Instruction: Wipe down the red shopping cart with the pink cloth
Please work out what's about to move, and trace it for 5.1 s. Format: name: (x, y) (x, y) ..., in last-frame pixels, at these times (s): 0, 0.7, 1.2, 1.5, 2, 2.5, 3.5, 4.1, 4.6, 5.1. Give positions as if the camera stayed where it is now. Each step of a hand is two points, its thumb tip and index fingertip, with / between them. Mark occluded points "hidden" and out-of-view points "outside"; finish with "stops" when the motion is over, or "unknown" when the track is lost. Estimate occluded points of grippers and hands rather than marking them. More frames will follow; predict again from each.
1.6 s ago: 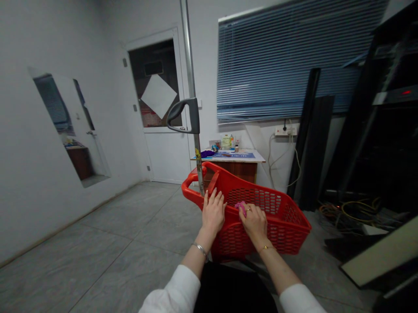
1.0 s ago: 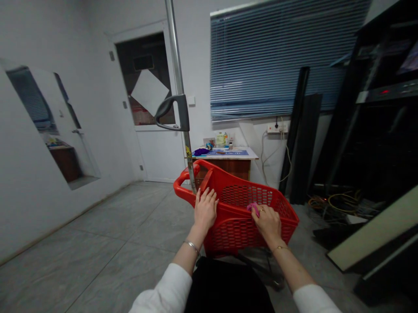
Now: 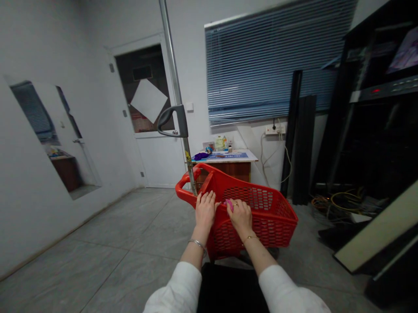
pink cloth: (230, 204) (232, 204) (252, 207) (233, 204) (249, 207) (242, 206) (252, 208) (247, 207) (234, 205) (239, 205)
right hand: (228, 204)/(230, 200) (232, 204)/(233, 200) (253, 208)/(254, 204) (232, 205)/(234, 201) (249, 207)/(250, 203) (244, 208)/(244, 203) (254, 208)/(255, 203) (248, 209)/(248, 203) (234, 206)/(234, 201) (240, 206)/(240, 202)

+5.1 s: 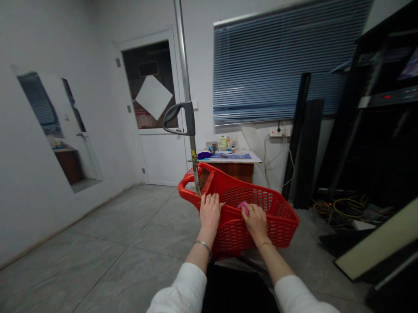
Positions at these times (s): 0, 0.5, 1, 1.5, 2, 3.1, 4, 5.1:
pink cloth: (244, 207) (257, 209) (236, 207) (245, 207) (253, 209) (234, 205) (233, 205) (254, 208)
right hand: (245, 208)/(245, 203) (259, 212)/(259, 205) (237, 209)/(237, 202) (246, 208)/(246, 203) (254, 210)/(254, 205) (235, 206)/(236, 201) (234, 207)/(233, 201) (255, 209)/(256, 205)

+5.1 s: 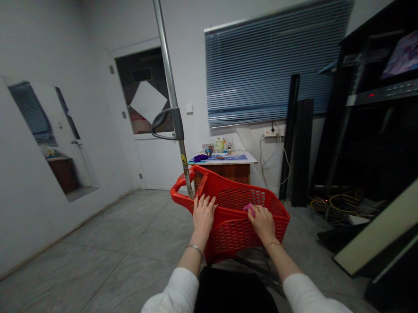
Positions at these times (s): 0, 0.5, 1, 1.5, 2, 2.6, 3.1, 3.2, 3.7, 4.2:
pink cloth: (249, 209) (230, 206) (231, 206) (247, 209) (226, 205) (226, 205) (251, 209) (248, 208) (242, 208) (221, 204)
right hand: (250, 210)/(251, 205) (231, 207)/(231, 203) (232, 206)/(233, 204) (248, 209)/(249, 206) (227, 206)/(227, 202) (228, 206)/(229, 202) (253, 209)/(253, 205) (249, 207)/(250, 206) (244, 209)/(244, 205) (223, 205)/(224, 201)

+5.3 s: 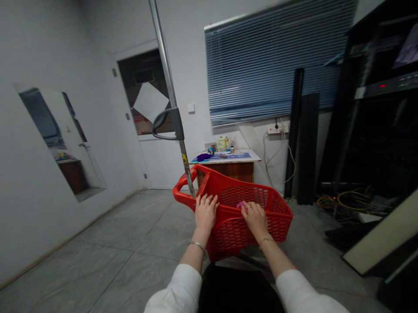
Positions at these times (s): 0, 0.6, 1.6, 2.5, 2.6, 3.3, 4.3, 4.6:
pink cloth: (242, 205) (230, 205) (237, 205) (252, 208) (254, 207) (252, 207) (259, 207) (233, 204)
right hand: (244, 206)/(244, 202) (230, 205)/(231, 200) (238, 206)/(238, 202) (252, 206)/(253, 204) (255, 206)/(256, 204) (253, 207)/(254, 203) (260, 207)/(262, 204) (235, 204)/(237, 201)

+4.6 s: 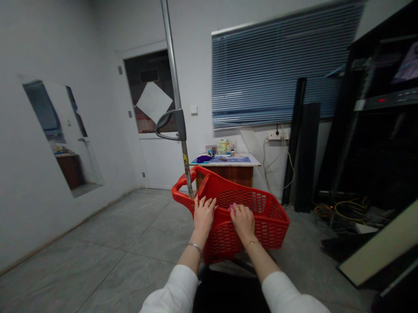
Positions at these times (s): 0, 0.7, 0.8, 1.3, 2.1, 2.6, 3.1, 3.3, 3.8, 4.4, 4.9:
pink cloth: (232, 208) (246, 211) (233, 209) (254, 213) (254, 212) (228, 207) (248, 210) (229, 207) (254, 213) (239, 210) (229, 208)
right hand: (234, 208)/(235, 205) (246, 210)/(248, 210) (236, 209)/(236, 207) (255, 212)/(256, 211) (254, 213)/(255, 208) (227, 208)/(228, 203) (248, 211)/(249, 207) (231, 208)/(232, 204) (254, 213)/(254, 208) (241, 213)/(241, 206) (229, 210)/(230, 204)

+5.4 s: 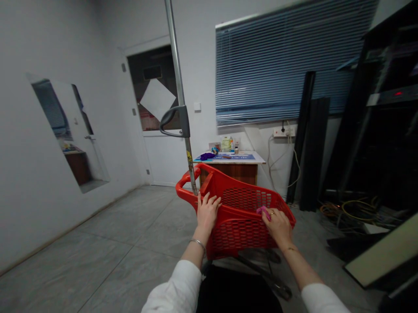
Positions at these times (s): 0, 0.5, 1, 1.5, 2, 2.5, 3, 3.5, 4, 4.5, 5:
pink cloth: (263, 212) (233, 206) (267, 212) (236, 209) (250, 209) (254, 212) (234, 207) (263, 212) (239, 208) (261, 214) (237, 209)
right hand: (264, 213)/(264, 208) (232, 207)/(233, 202) (269, 212)/(270, 209) (236, 208)/(237, 204) (250, 209)/(251, 206) (256, 212)/(255, 208) (235, 206)/(236, 204) (265, 212)/(265, 210) (240, 209)/(239, 206) (262, 213)/(264, 214) (237, 209)/(238, 206)

